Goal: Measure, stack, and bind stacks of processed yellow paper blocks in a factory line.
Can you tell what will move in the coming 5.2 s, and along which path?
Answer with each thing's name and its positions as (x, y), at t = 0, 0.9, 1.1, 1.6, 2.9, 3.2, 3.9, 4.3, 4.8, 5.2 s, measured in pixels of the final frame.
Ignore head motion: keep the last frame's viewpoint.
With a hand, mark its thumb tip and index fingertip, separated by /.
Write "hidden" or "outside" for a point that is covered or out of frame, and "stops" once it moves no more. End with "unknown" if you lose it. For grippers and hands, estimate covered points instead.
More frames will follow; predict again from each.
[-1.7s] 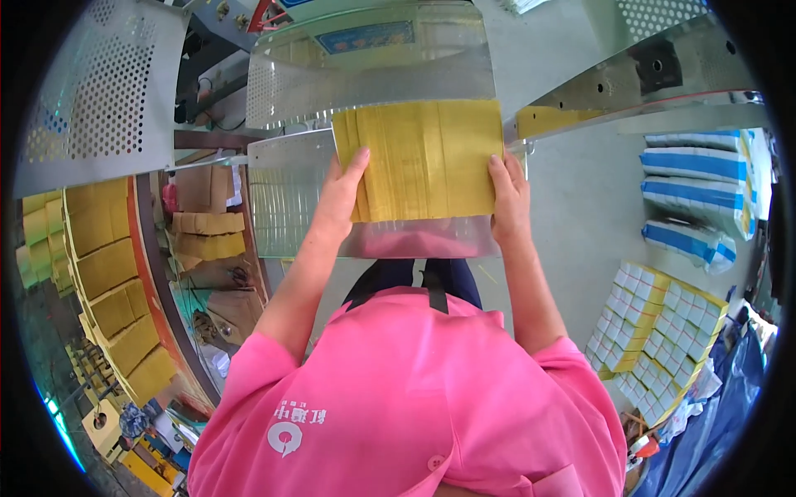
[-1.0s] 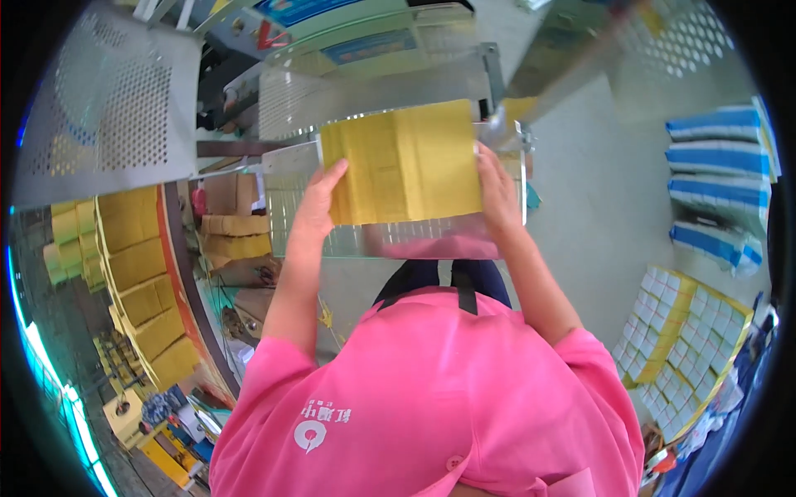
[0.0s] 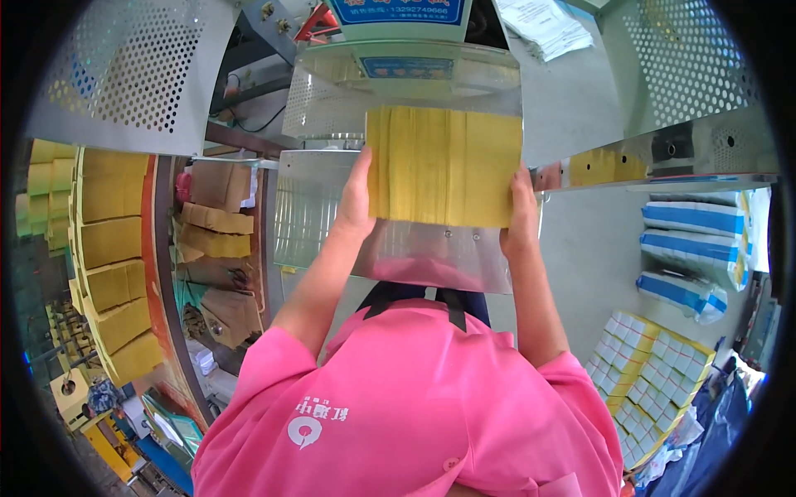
yellow paper block: (444, 166) (447, 155) (456, 149) (453, 148) (419, 230) (416, 235) (416, 238) (420, 241) (441, 208) (430, 229)
left hand: (369, 150)/(396, 145) (376, 147)/(397, 143) (391, 136)/(409, 134) (401, 132)/(412, 135) (354, 222)/(355, 209) (356, 226)/(354, 212) (354, 223)/(362, 208) (355, 221)/(361, 191) (355, 177)/(386, 171) (355, 193)/(374, 184)
right hand: (518, 173)/(508, 153) (514, 163)/(505, 145) (520, 156)/(507, 143) (514, 150)/(502, 141) (492, 234)/(490, 224) (490, 239)/(487, 235) (488, 257)/(487, 253) (487, 270)/(487, 267) (508, 240)/(498, 223) (503, 240)/(506, 217)

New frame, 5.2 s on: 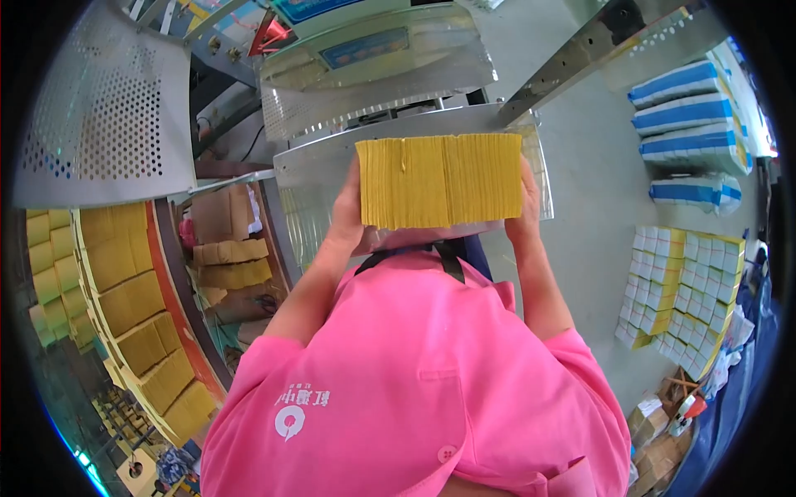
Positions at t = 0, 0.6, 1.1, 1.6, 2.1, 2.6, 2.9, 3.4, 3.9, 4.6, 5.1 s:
yellow paper block: (440, 181) (486, 213) (620, 337) (651, 357) (655, 368) (643, 359) (640, 344) (639, 343) (640, 344) hidden hidden
left hand: (358, 169)/(372, 158) (532, 211)/(534, 199) (638, 308)/(632, 308) (669, 331)/(662, 335) (667, 348)/(663, 352) (647, 347)/(646, 350) (635, 340)/(635, 341) (636, 334)/(633, 337) (630, 332)/(621, 328) (561, 425)/(557, 421) (532, 422)/(532, 416)
right hand: (513, 169)/(508, 148) (550, 216)/(540, 197) (622, 358)/(617, 351) (646, 382)/(645, 377) (655, 380)/(654, 376) (651, 358)/(647, 354) (653, 343)/(651, 339) (650, 351)/(645, 347) (646, 353)/(642, 354) (625, 375)/(623, 373) (597, 350)/(593, 347)

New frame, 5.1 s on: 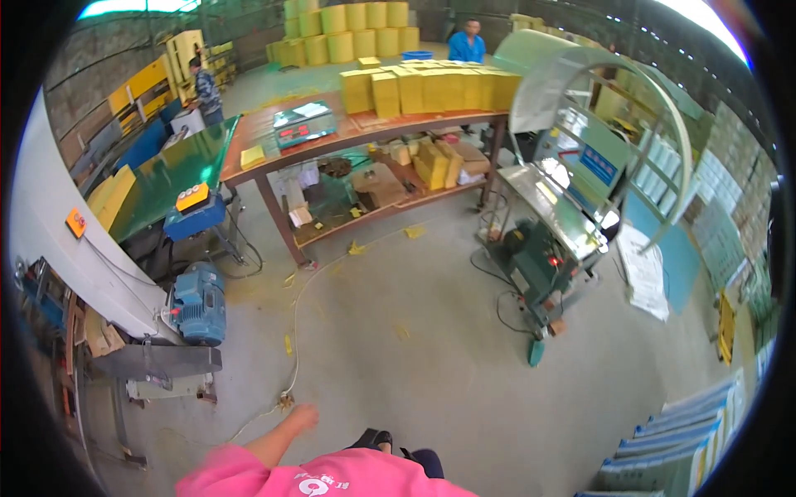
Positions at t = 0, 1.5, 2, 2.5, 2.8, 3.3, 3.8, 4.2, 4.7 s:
white paper sheet: (311, 109) (311, 109) (307, 120) (312, 113) (308, 109) (303, 113) (335, 72) (383, 81) (382, 84)
white paper sheet: hidden hidden hidden hidden (315, 106) (311, 111) (352, 108) (370, 125) (368, 124)
left hand: (323, 416)/(330, 417) (315, 106)/(304, 105) (314, 115)/(299, 115) (308, 113)/(305, 112) (312, 110)/(308, 109) (305, 114)/(304, 113) (329, 69)/(328, 65) (372, 78)/(374, 77) (371, 80)/(374, 81)
right hand: (442, 468)/(439, 468) (390, 178)/(386, 180) (357, 122)/(352, 125) (324, 110)/(321, 110) (321, 107)/(317, 107) (311, 109)/(313, 112) (364, 106)/(366, 106) (381, 124)/(384, 125) (378, 125)/(381, 125)

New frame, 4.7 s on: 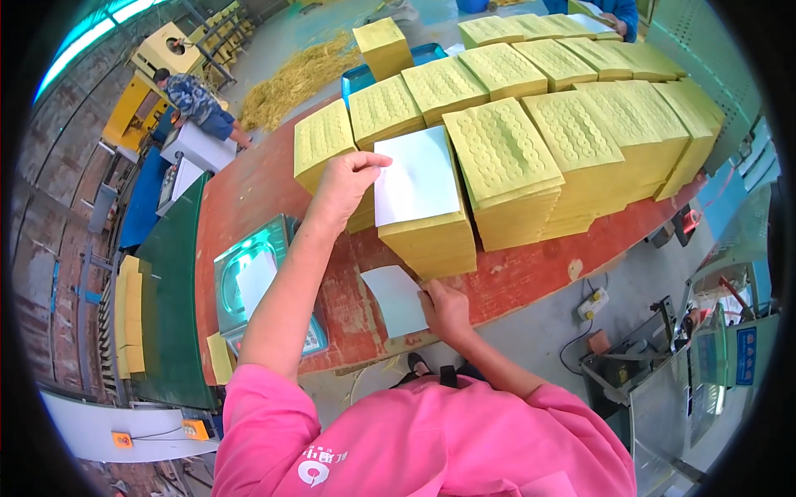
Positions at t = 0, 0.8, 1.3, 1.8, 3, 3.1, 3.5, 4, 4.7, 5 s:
yellow paper block: (424, 207) (426, 210) (438, 246) (432, 331) (644, 445) (642, 442) (637, 444) stops
white paper sheet: (415, 175) (418, 177) (416, 232) (421, 323) (633, 435) (633, 427) hidden hidden hidden hidden
white paper sheet: (397, 299) (388, 307) (489, 345) (453, 351) (646, 486) (646, 485) (640, 476) hidden hidden hidden
left hand: (380, 173)/(390, 164) (419, 142)/(419, 131) (426, 199)/(429, 179) (423, 294)/(442, 257) (655, 426)/(663, 416) (655, 420)/(660, 413) (652, 423)/(656, 412) (657, 414)/(650, 419) (656, 419)/(650, 417) (659, 411)/(652, 415)
right hand: (422, 294)/(428, 293) (418, 300)/(421, 295) (506, 349)/(500, 342) (464, 353)/(463, 350) (649, 492)/(651, 487) (650, 490)/(652, 484) (639, 478)/(642, 472) (640, 476)/(650, 465) (648, 471)/(652, 464) (648, 471)/(651, 464)

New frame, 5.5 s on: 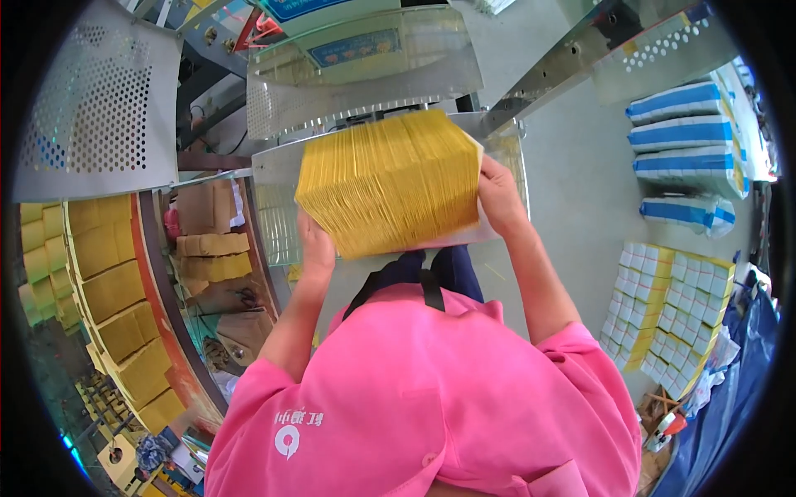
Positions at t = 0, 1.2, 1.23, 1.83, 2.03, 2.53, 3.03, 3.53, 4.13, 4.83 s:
yellow paper block: (389, 183) (402, 181) (406, 181) (409, 182) (412, 180) (409, 110) (407, 105) (411, 104) (412, 102) (381, 190)
left hand: (315, 204)/(329, 193) (328, 165)/(349, 171) (330, 165)/(350, 178) (329, 189)/(340, 183) (334, 187)/(355, 177) (347, 107)/(355, 100) (345, 107)/(355, 101) (352, 106)/(363, 104) (358, 100)/(371, 101) (319, 200)/(321, 212)
right hand: (464, 170)/(452, 155) (492, 148)/(482, 158) (487, 149)/(478, 159) (493, 165)/(479, 147) (489, 163)/(474, 144) (478, 96)/(468, 85) (474, 93)/(464, 81) (477, 92)/(465, 84) (474, 92)/(457, 88) (450, 177)/(454, 168)

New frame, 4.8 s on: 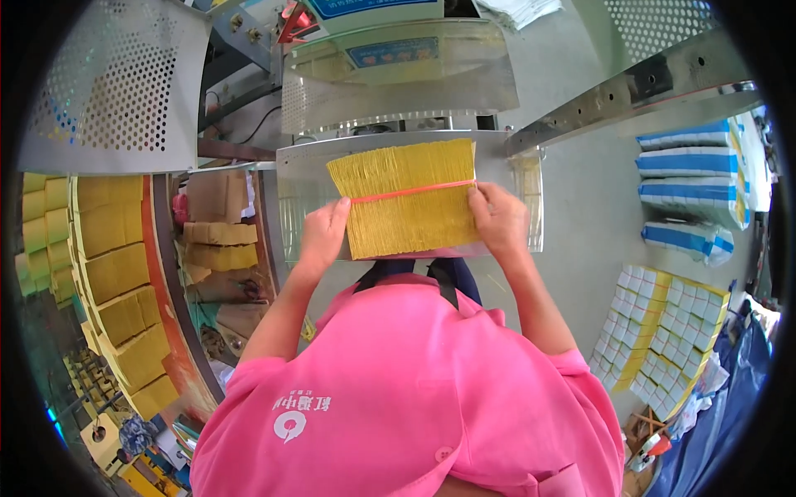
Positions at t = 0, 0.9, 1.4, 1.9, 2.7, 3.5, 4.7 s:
yellow paper block: (407, 199) (409, 201) (386, 217) (531, 338) (617, 359) (661, 306) (661, 289)
left hand: (345, 203)/(343, 214) (329, 189)/(342, 193) (328, 196)/(350, 197) (543, 302)/(539, 305) (641, 331)/(635, 335) (662, 280)/(660, 286) (652, 279)/(640, 284)
right hand: (474, 194)/(478, 185) (486, 192)/(483, 188) (451, 211)/(448, 203) (555, 356)/(558, 342) (616, 381)/(616, 371) (671, 309)/(665, 305) (670, 301)/(672, 297)

